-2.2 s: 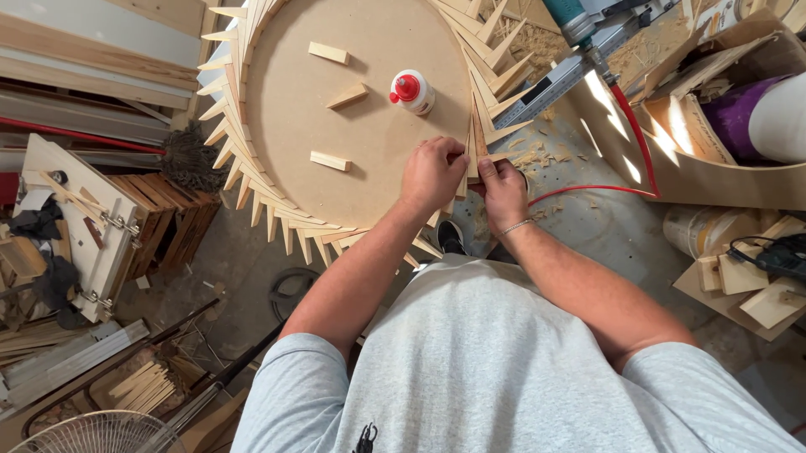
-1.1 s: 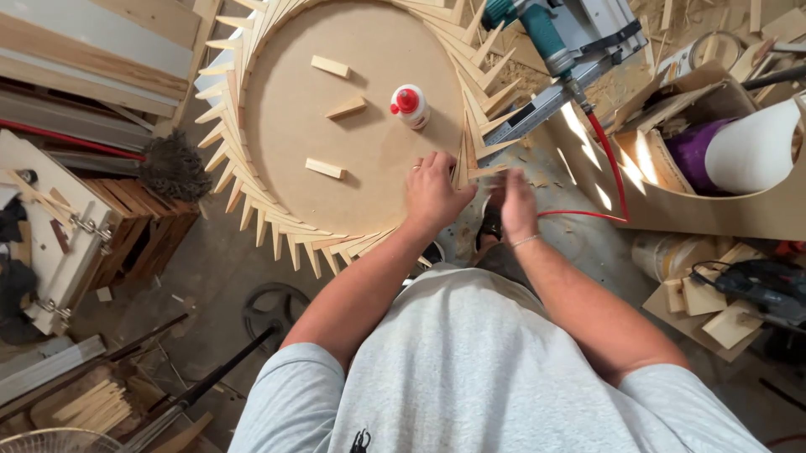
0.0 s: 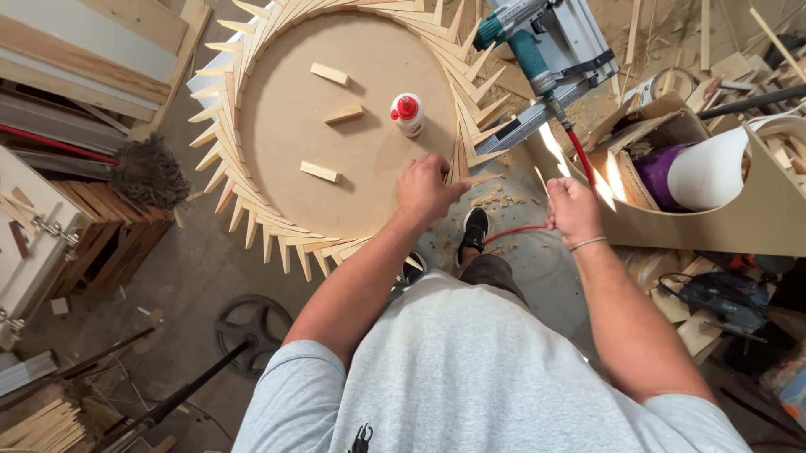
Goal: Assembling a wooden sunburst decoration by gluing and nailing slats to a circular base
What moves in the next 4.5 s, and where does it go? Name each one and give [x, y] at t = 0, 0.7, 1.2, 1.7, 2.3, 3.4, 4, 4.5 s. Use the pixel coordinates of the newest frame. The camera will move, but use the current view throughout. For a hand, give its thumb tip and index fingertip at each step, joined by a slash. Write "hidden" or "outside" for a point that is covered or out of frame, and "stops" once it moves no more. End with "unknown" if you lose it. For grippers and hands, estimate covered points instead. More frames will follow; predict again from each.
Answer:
teal pneumatic nail gun: [524, 44] [524, 44] [526, 29] [595, 57] [504, 266] [485, 258] [479, 253] [580, 191]
red air hose: [587, 170] [587, 170] [587, 170] [588, 217] [595, 285] [605, 279] [602, 275] [543, 300]
left hand: [466, 188]/[445, 174] [467, 179]/[445, 176] [469, 180]/[441, 179] [470, 181]/[445, 178] [464, 179]/[442, 174] [464, 180]/[441, 178] [465, 177]/[442, 173] [452, 166]/[440, 170]
right hand: [553, 178]/[547, 190] [551, 78]/[564, 110] [536, 51]/[546, 19] [570, 46]/[589, 37] [472, 263]/[487, 261] [457, 259]/[476, 235] [470, 247]/[459, 251] [548, 208]/[564, 194]

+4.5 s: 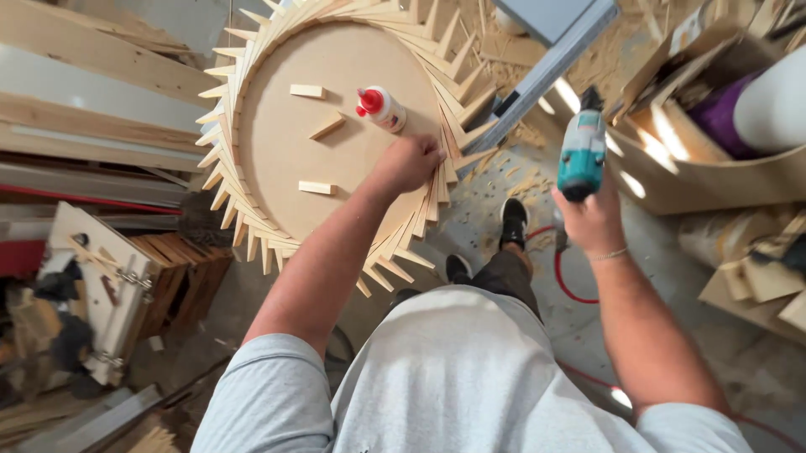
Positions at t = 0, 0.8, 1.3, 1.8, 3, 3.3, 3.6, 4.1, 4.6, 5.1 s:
round wooden sunburst frame: [343, 132] [343, 132] [343, 132] [343, 132] [344, 137] [328, 144] [315, 151] [323, 145] stops
teal pneumatic nail gun: [583, 151] outside [523, 7] [512, 6] [530, 17] stops
small wooden wedge block: [316, 187] [316, 187] [316, 187] [316, 187] [316, 187] [316, 187] [316, 187] [316, 187] [335, 200] [354, 212]
pointed wooden slat: [475, 157] [455, 149] stops
red air hose: [563, 287] [618, 178] [706, 103] stops
left hand: [445, 154]/[434, 161] [433, 159]/[426, 173] [479, 194]/[459, 190] [403, 211]/[405, 213] [286, 255]/[297, 256] [286, 269]/[296, 271] [303, 284]/[308, 286] [346, 299]/[350, 312] [323, 193]/[323, 192] [352, 199]/[336, 188]
right hand: [561, 179]/[576, 160] outside [529, 24]/outside [525, 48]/outside [440, 214]/[448, 207] [431, 201]/[437, 196] [433, 182]/[439, 177] [500, 207]/[506, 237] [507, 160]/[518, 198] [420, 128]/[437, 133]

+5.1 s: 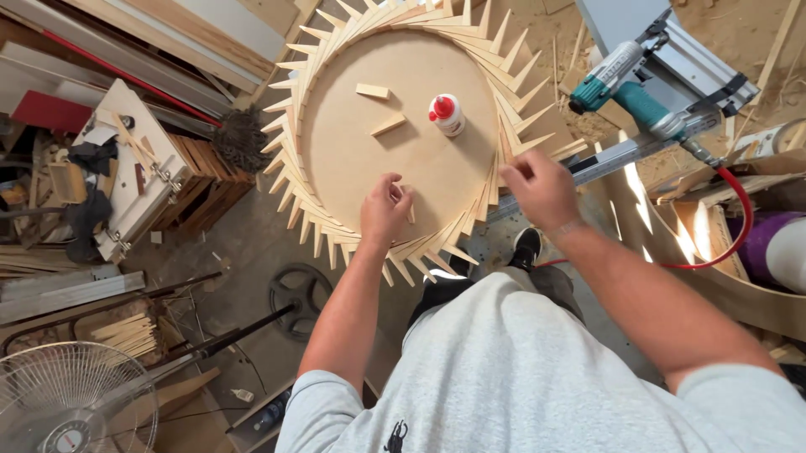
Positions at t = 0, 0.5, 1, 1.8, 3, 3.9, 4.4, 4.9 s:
white glue bottle with red cap: [447, 116] [437, 126] [595, 270] [600, 260] [511, 239] [509, 238] [526, 235] [524, 234]
small wooden wedge block: [405, 205] [411, 208] [407, 206] [422, 216] stops
left hand: [412, 196]/[401, 180] [417, 199]/[402, 189] [411, 190]/[397, 188] [446, 181]/[438, 156] [482, 131]/[468, 102] stops
right hand: [501, 165]/[512, 173] [414, 156]/[440, 126] [575, 294]/[623, 266] [573, 262]/[611, 241] [488, 245]/[523, 235] [487, 242]/[519, 236] [509, 242]/[539, 228] [502, 239]/[538, 223]

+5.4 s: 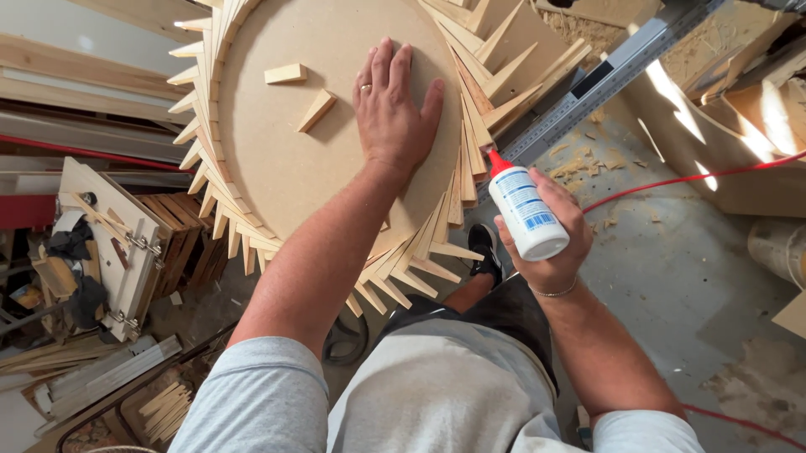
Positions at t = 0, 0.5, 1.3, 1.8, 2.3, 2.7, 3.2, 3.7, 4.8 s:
white glue bottle with red cap: [525, 209] [527, 207] [542, 235] [528, 237] [525, 238] [522, 236] [545, 223] [519, 235] [504, 270]
right hand: [494, 223]/[540, 190] [498, 219]/[547, 186] [518, 252]/[558, 213] [500, 256]/[545, 224] [498, 255]/[541, 225] [496, 252]/[539, 220] [527, 235]/[558, 202] [492, 248]/[537, 216] [484, 279]/[517, 265]

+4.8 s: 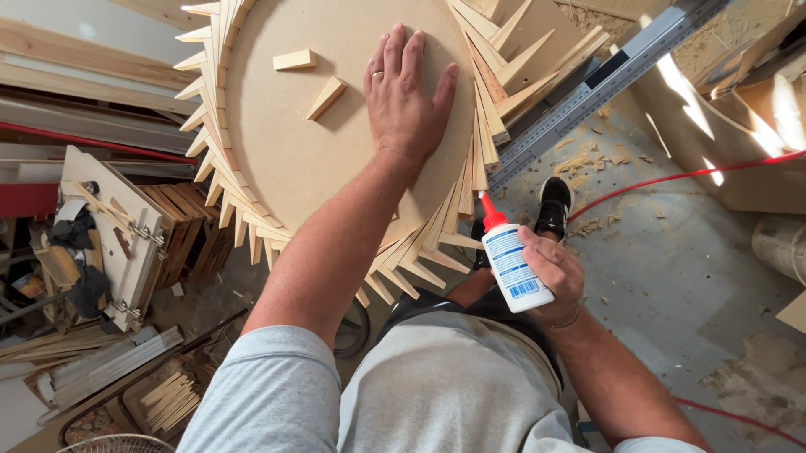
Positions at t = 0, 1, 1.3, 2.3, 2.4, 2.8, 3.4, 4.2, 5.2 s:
white glue bottle with red cap: [514, 262] [517, 261] [532, 246] [542, 241] [542, 241] [532, 250] [518, 265] [510, 271] [499, 281]
right hand: [494, 270]/[528, 257] [492, 271]/[530, 249] [509, 260]/[547, 227] [521, 251]/[554, 217] [520, 254]/[554, 221] [508, 261]/[549, 229] [497, 280]/[528, 240] [485, 286]/[521, 255] [499, 287]/[497, 275]

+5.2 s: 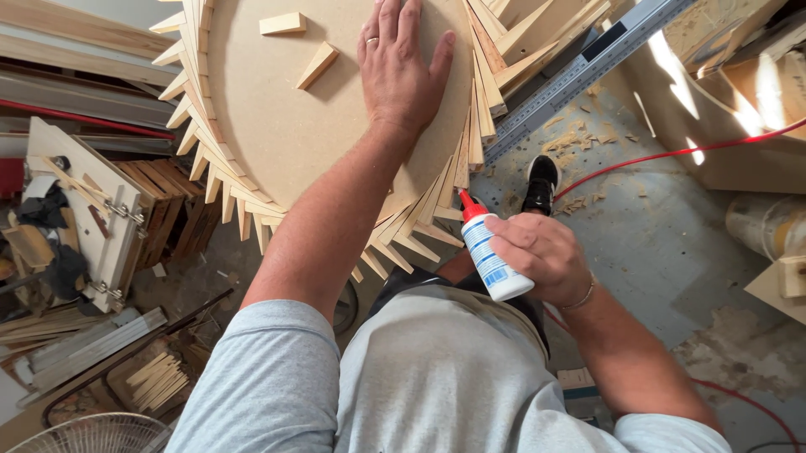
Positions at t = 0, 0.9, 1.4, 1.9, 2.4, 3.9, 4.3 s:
white glue bottle with red cap: [494, 252] [544, 331] [438, 198] [411, 205] [393, 224] [297, 128] [291, 134]
left hand: [447, 36]/outside [446, 24]/[427, 8] [482, 210]/[488, 184] [433, 263]/[409, 203] [401, 254]/[366, 216] [333, 134]/[291, 113] [322, 145]/[296, 126]
right hand: [494, 258]/[492, 245] [550, 326]/[553, 348] [461, 258]/[458, 214] [461, 220]/[420, 189] [509, 192]/[484, 123] [510, 204]/[475, 194] [512, 190]/[464, 188]

